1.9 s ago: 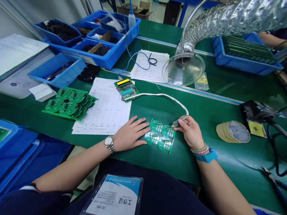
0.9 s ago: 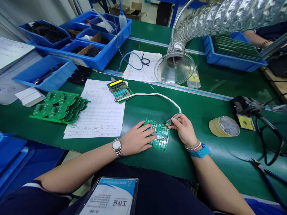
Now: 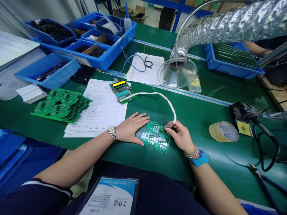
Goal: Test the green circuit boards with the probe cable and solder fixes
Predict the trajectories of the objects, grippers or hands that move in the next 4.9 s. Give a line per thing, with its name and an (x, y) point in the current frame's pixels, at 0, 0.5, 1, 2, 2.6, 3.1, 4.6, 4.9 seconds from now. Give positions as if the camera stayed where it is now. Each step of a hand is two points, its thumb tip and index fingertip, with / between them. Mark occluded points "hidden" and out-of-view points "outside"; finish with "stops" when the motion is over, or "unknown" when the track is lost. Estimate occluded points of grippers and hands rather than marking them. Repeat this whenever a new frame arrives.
white probe cable: (161, 94) (161, 94) (160, 93) (159, 94) (158, 94) (157, 94) (158, 100) (158, 100)
right hand: (167, 128)/(167, 128) (167, 128)/(167, 128) (165, 128)/(167, 129) (164, 127)/(167, 128) (164, 128)/(167, 129) (164, 128)/(167, 129) (161, 142)/(162, 141) (161, 141)/(161, 140)

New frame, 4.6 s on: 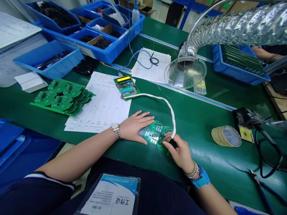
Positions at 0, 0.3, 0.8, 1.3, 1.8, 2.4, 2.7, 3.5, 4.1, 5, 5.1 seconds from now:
white probe cable: (163, 99) (163, 99) (163, 99) (164, 99) (164, 100) (163, 97) (160, 88) stops
right hand: (164, 142)/(165, 141) (164, 142)/(164, 140) (164, 141)/(165, 141) (164, 142)/(164, 141) (164, 142)/(165, 141) (165, 138)/(165, 138) (160, 124)/(161, 124) (157, 124)/(159, 124) stops

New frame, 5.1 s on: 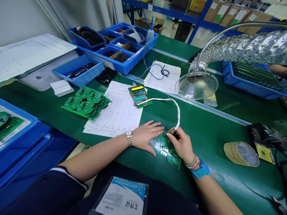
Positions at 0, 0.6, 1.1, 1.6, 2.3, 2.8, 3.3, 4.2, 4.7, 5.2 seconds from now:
white probe cable: (171, 99) (171, 99) (172, 103) (171, 106) (170, 106) (170, 107) (171, 107) (171, 107) (177, 105) (177, 106)
left hand: (157, 156)/(165, 132) (157, 156)/(165, 131) (157, 156)/(164, 132) (157, 155)/(165, 132) (158, 155)/(165, 132) (157, 155)/(164, 132) (157, 156)/(165, 132) (156, 156)/(165, 132) (155, 156)/(164, 131) (162, 160)/(171, 134)
right hand: (168, 133)/(169, 134) (168, 133)/(170, 134) (167, 143)/(168, 142) (165, 147)/(165, 146) (163, 147)/(164, 147) (163, 147)/(164, 146) (163, 147)/(163, 147) (163, 146)/(164, 146) (186, 136)/(187, 131) (195, 145)/(194, 139)

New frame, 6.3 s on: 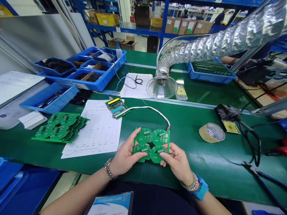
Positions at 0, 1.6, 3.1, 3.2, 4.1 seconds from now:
green circuit board panel: (152, 145) (128, 138) hidden hidden hidden
stack of green circuit board panels: (61, 127) (61, 127) (61, 130) (60, 130) (130, 158)
left hand: (145, 152)/(140, 128) (115, 143)/(110, 126) (33, 135)/(43, 136) (30, 136)/(41, 137) (129, 176)/(107, 141)
right hand: (160, 152)/(161, 150) (137, 138)/(137, 131) (48, 129)/(61, 123) (44, 130)/(59, 120) unknown

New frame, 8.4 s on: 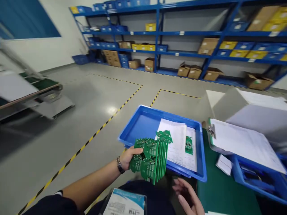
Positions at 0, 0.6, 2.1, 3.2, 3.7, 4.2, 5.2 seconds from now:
stack of green circuit board panels: (150, 159) (75, 170) outside outside outside outside outside
left hand: (143, 151)/(148, 149) (64, 174)/(66, 157) outside outside outside outside outside
right hand: (180, 194)/(179, 180) (76, 169)/(87, 153) outside outside unknown

